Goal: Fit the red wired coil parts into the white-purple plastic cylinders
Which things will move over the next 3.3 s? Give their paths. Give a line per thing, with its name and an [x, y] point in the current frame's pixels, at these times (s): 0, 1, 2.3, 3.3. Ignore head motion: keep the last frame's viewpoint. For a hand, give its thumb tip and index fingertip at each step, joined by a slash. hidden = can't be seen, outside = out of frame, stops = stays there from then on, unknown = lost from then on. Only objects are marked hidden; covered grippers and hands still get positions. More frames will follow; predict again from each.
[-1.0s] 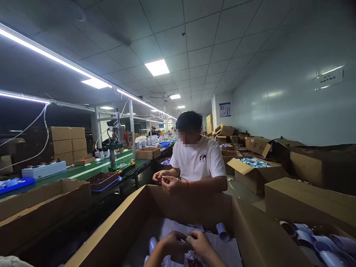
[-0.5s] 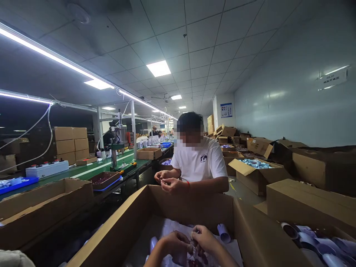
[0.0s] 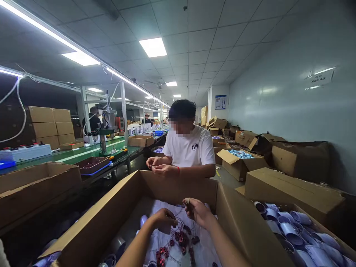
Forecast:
white-purple plastic cylinder: hidden hidden [170, 198] [177, 207]
right hand: [185, 200]/[184, 203] [184, 207]/[185, 205] [180, 206]/[176, 201] [180, 207]/[175, 208]

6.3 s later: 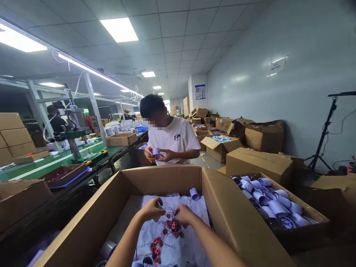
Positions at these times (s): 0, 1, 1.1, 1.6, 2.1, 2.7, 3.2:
red wired coil part: hidden [179, 195] [177, 194] [176, 188] [171, 193] [167, 197] [167, 196]
left hand: [163, 213]/[162, 208] [172, 203]/[169, 209] [172, 204]/[170, 208] [166, 197]/[158, 180] [153, 181]/[156, 186] [156, 182]/[163, 185] [159, 183]/[162, 181]

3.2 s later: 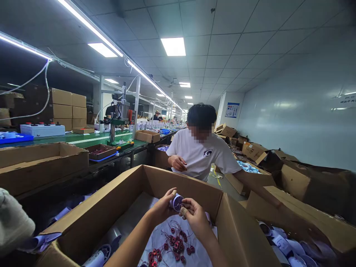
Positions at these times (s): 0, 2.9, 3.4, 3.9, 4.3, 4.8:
red wired coil part: hidden hidden hidden [188, 216] [192, 210] [176, 206]

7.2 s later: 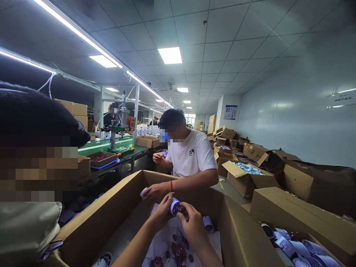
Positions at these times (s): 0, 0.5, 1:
left hand: [172, 192]/[177, 194] [175, 194]/[181, 199] [177, 196]/[181, 207]

